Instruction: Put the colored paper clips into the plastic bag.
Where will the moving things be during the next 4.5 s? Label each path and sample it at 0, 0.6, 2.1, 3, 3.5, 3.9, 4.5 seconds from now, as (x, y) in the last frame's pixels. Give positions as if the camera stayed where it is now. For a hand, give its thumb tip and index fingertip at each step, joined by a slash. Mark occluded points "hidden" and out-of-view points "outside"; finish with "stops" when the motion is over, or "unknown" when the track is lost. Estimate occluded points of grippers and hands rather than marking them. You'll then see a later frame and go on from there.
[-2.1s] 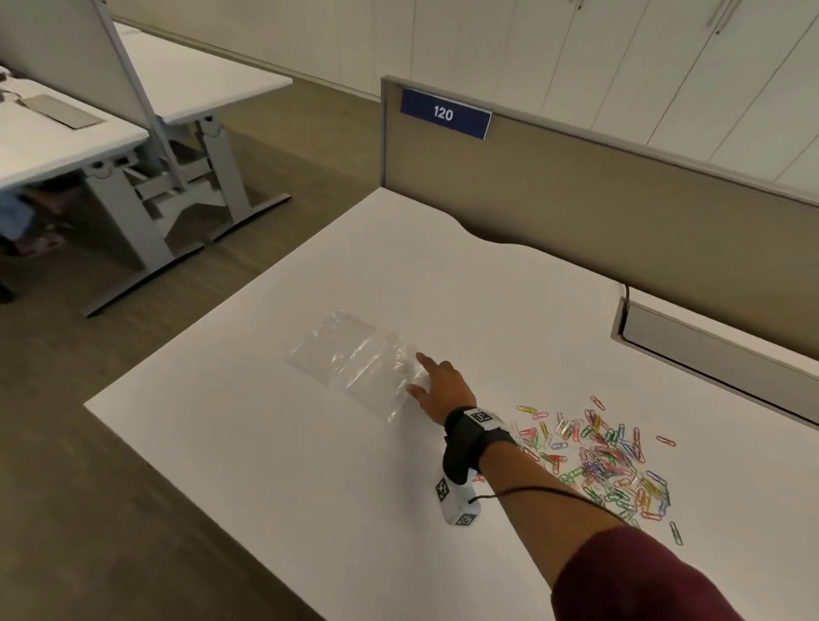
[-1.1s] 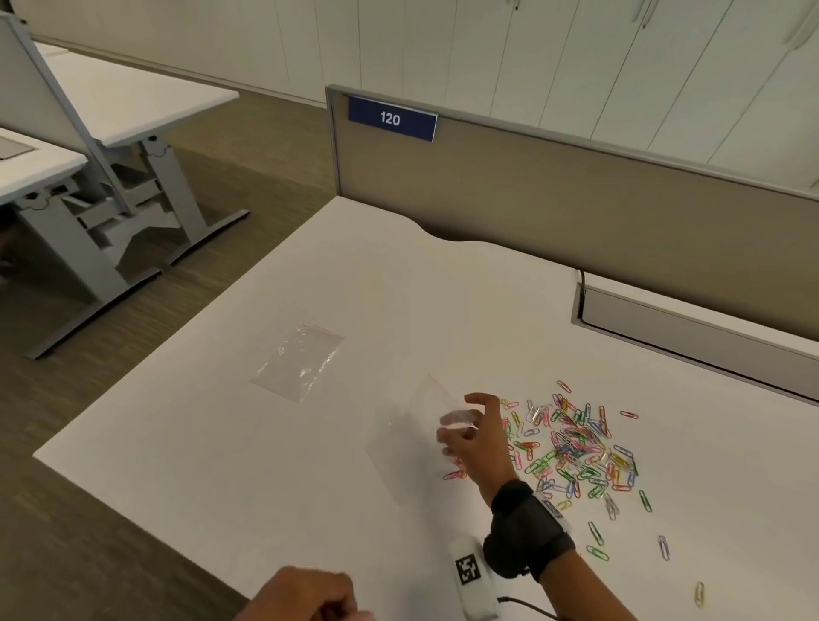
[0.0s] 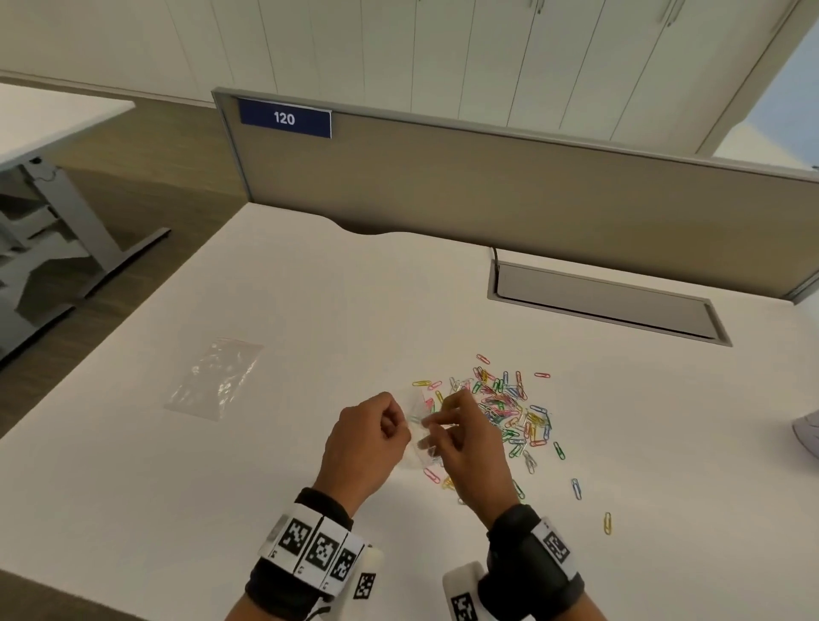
transparent plastic bag: (415, 425) (440, 433) (464, 439) (464, 449) (464, 452) (452, 440) (457, 441)
colored paper clips: (502, 412) (502, 412) (502, 412) (502, 412) (502, 412) (502, 412) (480, 427)
left hand: (406, 421)/(402, 425) (439, 427)/(431, 413) (456, 423)/(455, 424) (462, 425)/(457, 425) (459, 425)/(455, 425) (445, 427)/(444, 428) (455, 429)/(449, 428)
right hand: (440, 428)/(437, 424) (447, 439)/(436, 412) (478, 419)/(475, 413) (475, 425)/(467, 419) (474, 434)/(463, 417) (500, 438)/(516, 409) (499, 436)/(495, 427)

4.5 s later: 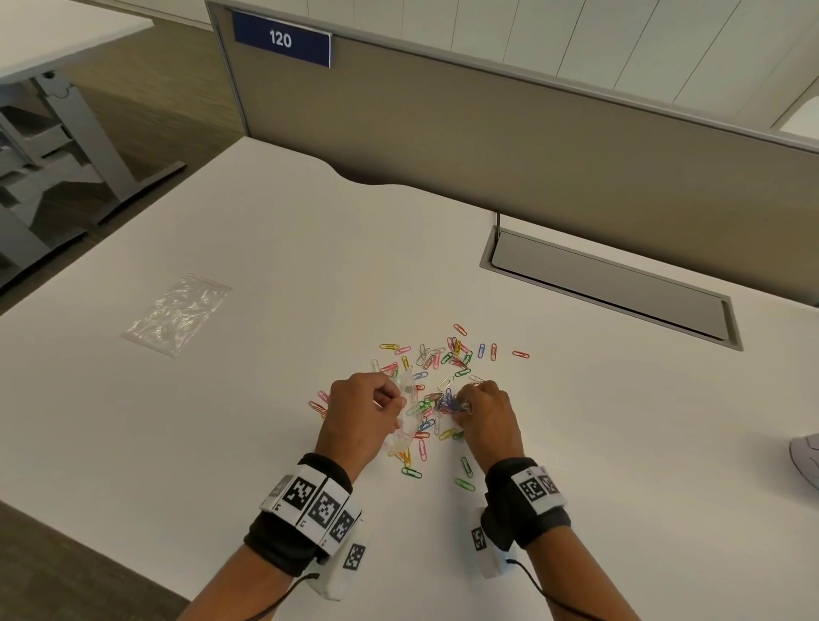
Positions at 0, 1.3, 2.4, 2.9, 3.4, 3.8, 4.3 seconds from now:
transparent plastic bag: (403, 410) (410, 427) (408, 411) (409, 412) (412, 413) (409, 421) (411, 426)
colored paper clips: (439, 399) (427, 410) (440, 407) (438, 412) (450, 403) (419, 407) (416, 413)
right hand: (459, 412)/(458, 402) (416, 403)/(417, 396) (457, 430)/(463, 404) (445, 423)/(441, 408) (454, 405)/(452, 390) (422, 406)/(417, 397) (422, 406)/(423, 394)

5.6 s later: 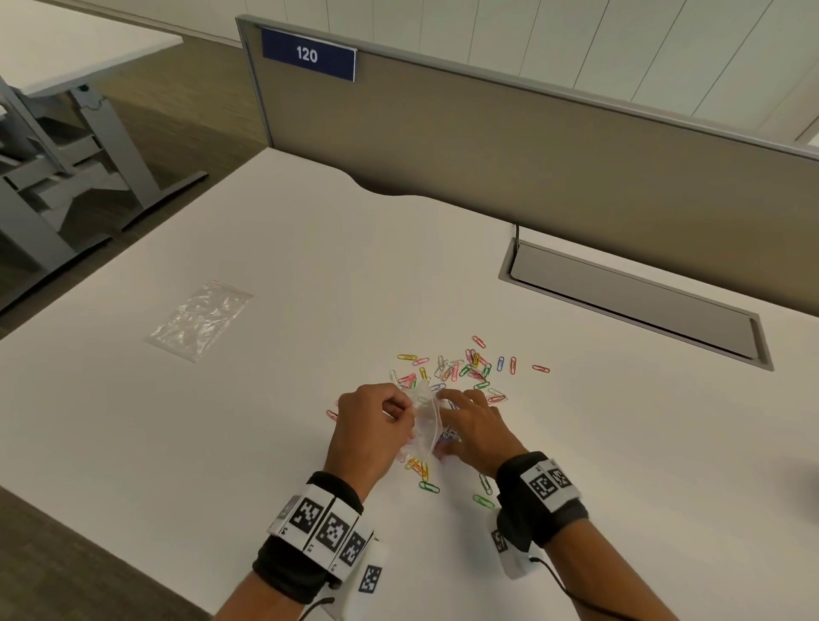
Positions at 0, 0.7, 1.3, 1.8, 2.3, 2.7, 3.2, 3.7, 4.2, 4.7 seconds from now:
transparent plastic bag: (422, 417) (425, 421) (413, 417) (404, 387) (410, 384) (424, 388) (441, 398) (436, 403) (434, 401) (429, 396)
colored paper clips: (450, 410) (462, 413) (431, 405) (441, 418) (441, 418) (450, 418) (458, 408) (448, 410) (446, 410) (455, 434)
left hand: (411, 407)/(409, 409) (418, 410)/(415, 411) (410, 384)/(410, 384) (389, 369)/(389, 370) (398, 372)/(398, 373) (414, 377)/(413, 379) (435, 383)/(430, 383) (431, 384)/(429, 382) (430, 386)/(426, 384) (414, 388)/(415, 390)
right hand: (441, 451)/(427, 415) (464, 409)/(464, 400) (424, 383)/(424, 384) (462, 338)/(456, 334) (435, 404)/(442, 360) (463, 391)/(453, 390) (460, 378)/(454, 372) (448, 384)/(446, 382) (453, 383)/(444, 376) (488, 471)/(501, 425)

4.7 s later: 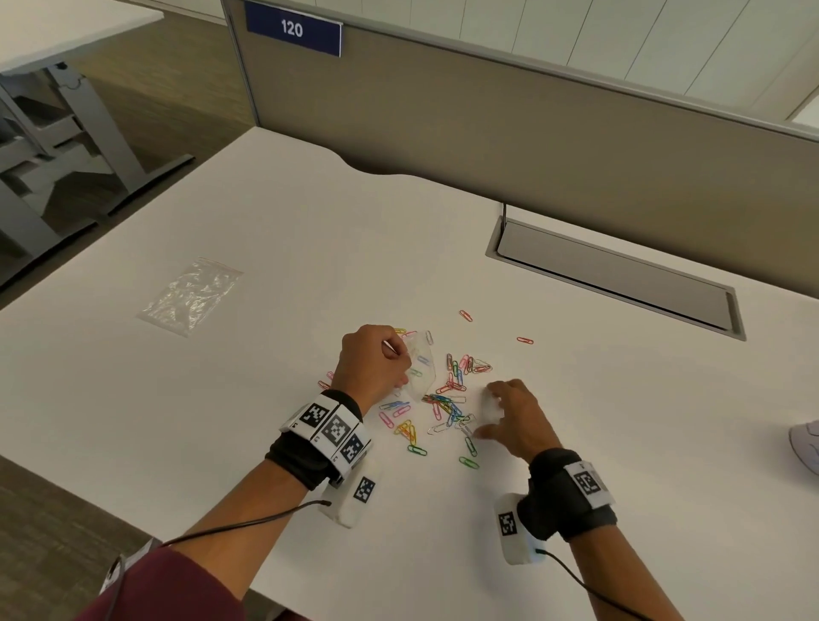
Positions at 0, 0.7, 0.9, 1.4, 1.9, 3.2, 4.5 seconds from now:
transparent plastic bag: (416, 364) (408, 368) (410, 368) (413, 370) (416, 371) (427, 373) (429, 374)
left hand: (402, 356)/(402, 358) (396, 359)/(394, 360) (397, 360)/(397, 361) (403, 363)/(402, 365) (413, 361)/(409, 362) (414, 366)/(412, 370) (418, 366)/(415, 369)
right hand: (473, 435)/(486, 393) (436, 407)/(429, 390) (440, 403)/(436, 398) (462, 388)/(462, 380) (427, 374)/(428, 369) (465, 431)/(472, 391) (443, 410)/(440, 405)

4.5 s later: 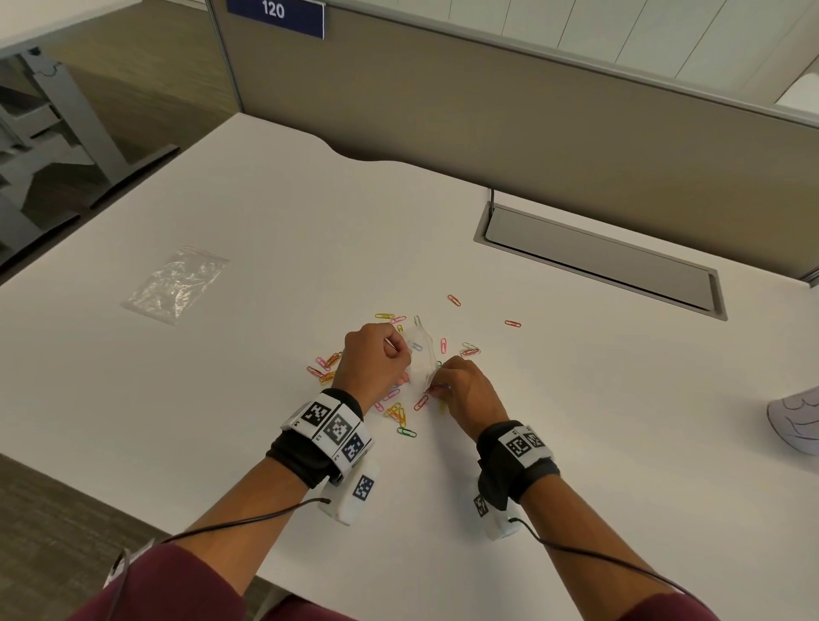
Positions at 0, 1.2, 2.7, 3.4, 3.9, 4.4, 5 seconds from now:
transparent plastic bag: (417, 356) (408, 356) (327, 322) (357, 333) (361, 335) (355, 340) (359, 331)
colored paper clips: (433, 388) (421, 372) (393, 361) (400, 375) (387, 346) (376, 355) (394, 378)
left hand: (406, 348)/(403, 351) (401, 344)/(396, 347) (319, 304)/(319, 307) (345, 323)/(345, 324) (351, 325)/(348, 325) (351, 324)/(347, 324) (347, 319)/(347, 320)
right hand: (432, 392)/(429, 387) (415, 349)/(417, 344) (374, 362)/(395, 319) (397, 356)/(390, 354) (384, 331)/(382, 321) (370, 325)/(369, 329) (393, 359)/(399, 348)

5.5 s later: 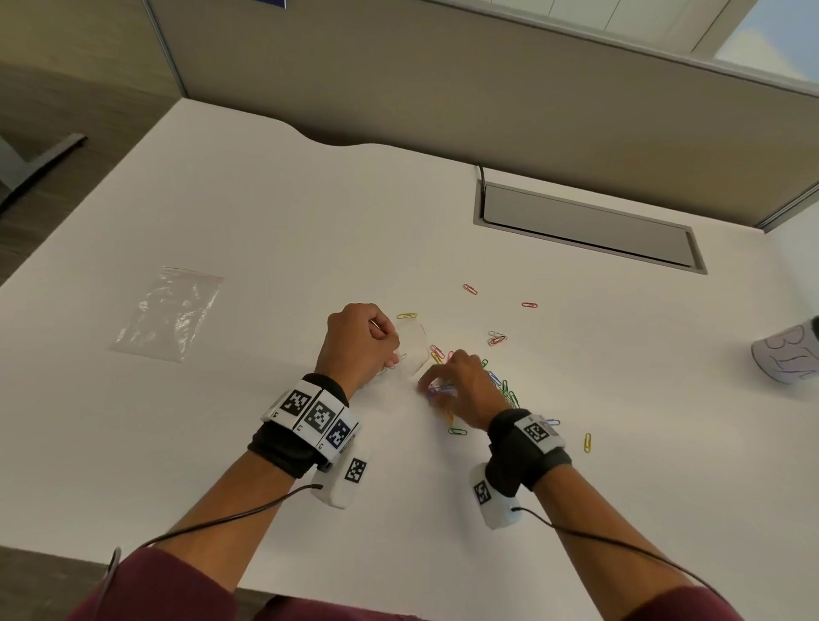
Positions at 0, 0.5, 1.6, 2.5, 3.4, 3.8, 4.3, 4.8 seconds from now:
transparent plastic bag: (404, 353) (408, 350) (407, 354) (413, 356) (370, 349) (384, 350) (397, 356) (407, 357)
colored paper clips: (454, 388) (441, 383) (433, 372) (470, 392) (475, 384) (489, 387) (473, 384) (473, 384)
left hand: (388, 336)/(390, 338) (391, 337)/(392, 339) (401, 338)/(398, 337) (399, 342)/(399, 343) (347, 335)/(349, 335) (366, 336)/(367, 337) (377, 341)/(378, 343) (387, 342)/(389, 343)
right hand: (430, 399)/(418, 385) (438, 394)/(427, 371) (417, 348)/(421, 347) (459, 450)/(452, 440) (393, 355)/(394, 320) (438, 382)/(449, 346) (453, 318)/(470, 290) (503, 326)/(524, 302)

